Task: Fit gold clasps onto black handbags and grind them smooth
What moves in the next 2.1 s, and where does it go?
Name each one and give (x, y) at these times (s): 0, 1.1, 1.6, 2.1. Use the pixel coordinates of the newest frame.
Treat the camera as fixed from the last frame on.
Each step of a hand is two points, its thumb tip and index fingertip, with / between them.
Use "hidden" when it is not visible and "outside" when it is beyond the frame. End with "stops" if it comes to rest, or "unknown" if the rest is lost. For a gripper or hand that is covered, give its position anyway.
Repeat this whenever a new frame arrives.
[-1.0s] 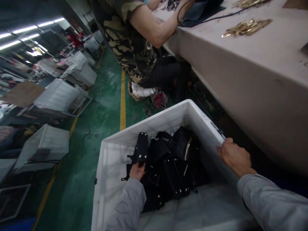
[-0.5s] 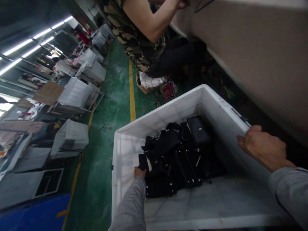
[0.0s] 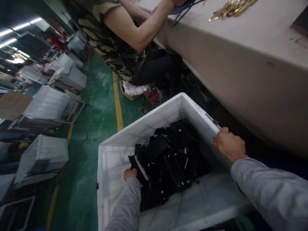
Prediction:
black handbag: (153, 196) (153, 196) (148, 182) (140, 197)
black handbag: (142, 164) (162, 160) (153, 150) (153, 150)
left hand: (140, 166)/(138, 165) (161, 178)/(156, 162) (156, 191)/(153, 186) (147, 189)/(146, 188)

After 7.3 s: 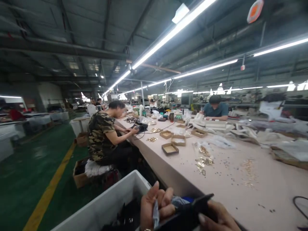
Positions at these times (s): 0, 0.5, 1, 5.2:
black handbag: (188, 217) (214, 224) (235, 230) hidden
left hand: (156, 183)/(155, 206) (190, 177)/(187, 183) (228, 188)/(224, 192) unknown

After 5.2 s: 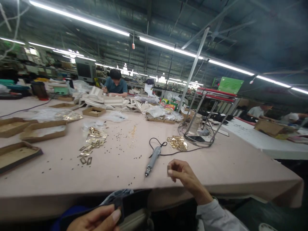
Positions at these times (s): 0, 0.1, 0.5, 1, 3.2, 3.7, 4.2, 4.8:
black handbag: hidden (127, 220) outside outside hidden outside outside outside
gold clasp plate: (169, 171) (161, 177) (133, 203) outside hidden (98, 206) (101, 203) (101, 204)
right hand: (169, 171)/(169, 169) (161, 179)/(159, 173) (132, 201)/(129, 195) (116, 224)/(118, 225) unknown

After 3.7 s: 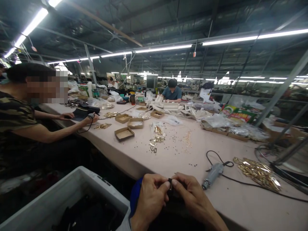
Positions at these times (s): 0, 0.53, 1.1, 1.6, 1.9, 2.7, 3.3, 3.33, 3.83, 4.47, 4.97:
black handbag: (172, 210) (171, 212) (171, 218) (168, 224) (168, 220) (170, 194) (168, 189) (168, 190) (163, 210) (167, 216) (169, 213)
gold clasp plate: (170, 184) (171, 183) (171, 184) (170, 182) (171, 180) (165, 179) (164, 179) (163, 179) (163, 177) (166, 184) (168, 182)
gold clasp backing frame: hidden hidden hidden hidden hidden hidden (155, 149) (156, 150) (163, 178) (167, 185) (169, 181)
left hand: (170, 181)/(173, 187) (171, 179)/(173, 187) (171, 189)/(173, 185) (167, 189)/(170, 183) (167, 186)/(171, 182) (165, 185)/(163, 182) (162, 186)/(161, 181) (162, 186)/(161, 181) (162, 184)/(162, 179) (165, 188)/(167, 184) (168, 187)/(171, 183)
right hand: (173, 180)/(173, 191) (173, 179)/(174, 191) (173, 178)/(173, 190) (172, 190)/(171, 188) (173, 183)/(171, 185) (158, 153)/(158, 150) (154, 150)/(156, 150) (155, 151)/(156, 151) (167, 177)/(163, 177) (168, 195)/(166, 184) (167, 194)/(168, 181)

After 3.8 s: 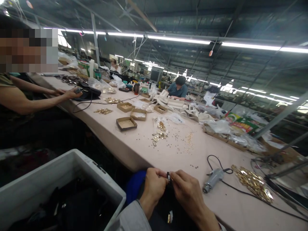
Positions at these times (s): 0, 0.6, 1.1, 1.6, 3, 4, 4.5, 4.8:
black handbag: (167, 210) (172, 217) (175, 215) (175, 215) (188, 224) (187, 227) (185, 213) (184, 212)
gold clasp plate: (168, 176) (173, 184) (175, 182) (176, 182) (178, 185) (178, 184) (183, 186) (183, 184)
gold clasp backing frame: (169, 178) (174, 185) (177, 182) (177, 181) (179, 184) (179, 183) (183, 186) (183, 184)
left hand: (167, 183)/(168, 178) (172, 188)/(174, 184) (175, 188)/(178, 184) (179, 184)/(177, 183) (180, 185)/(181, 188) (181, 184)/(180, 183) (187, 186)/(182, 190) (184, 184)/(180, 188)
right hand: (175, 177)/(168, 176) (175, 196)/(173, 184) (174, 195)/(176, 182) (175, 195)/(175, 183) (181, 178)/(179, 183) (180, 178)/(178, 180) (183, 180)/(181, 182) (184, 178)/(181, 181)

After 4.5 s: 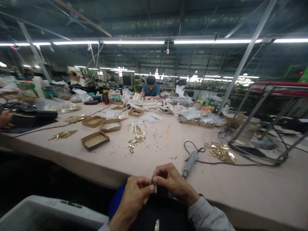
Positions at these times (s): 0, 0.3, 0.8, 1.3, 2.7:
black handbag: (159, 213) (161, 212) (159, 208) (159, 209) (159, 196)
gray corded electric screwdriver: (191, 164) (191, 164) (190, 164) hidden (200, 161)
left hand: (158, 185)/(156, 190) (158, 183)/(156, 188) (156, 182)/(154, 186) (155, 183)/(152, 187) (155, 181)/(153, 184)
right hand: (153, 180)/(153, 183) (155, 178)/(155, 181) (183, 159)/(185, 161) unknown

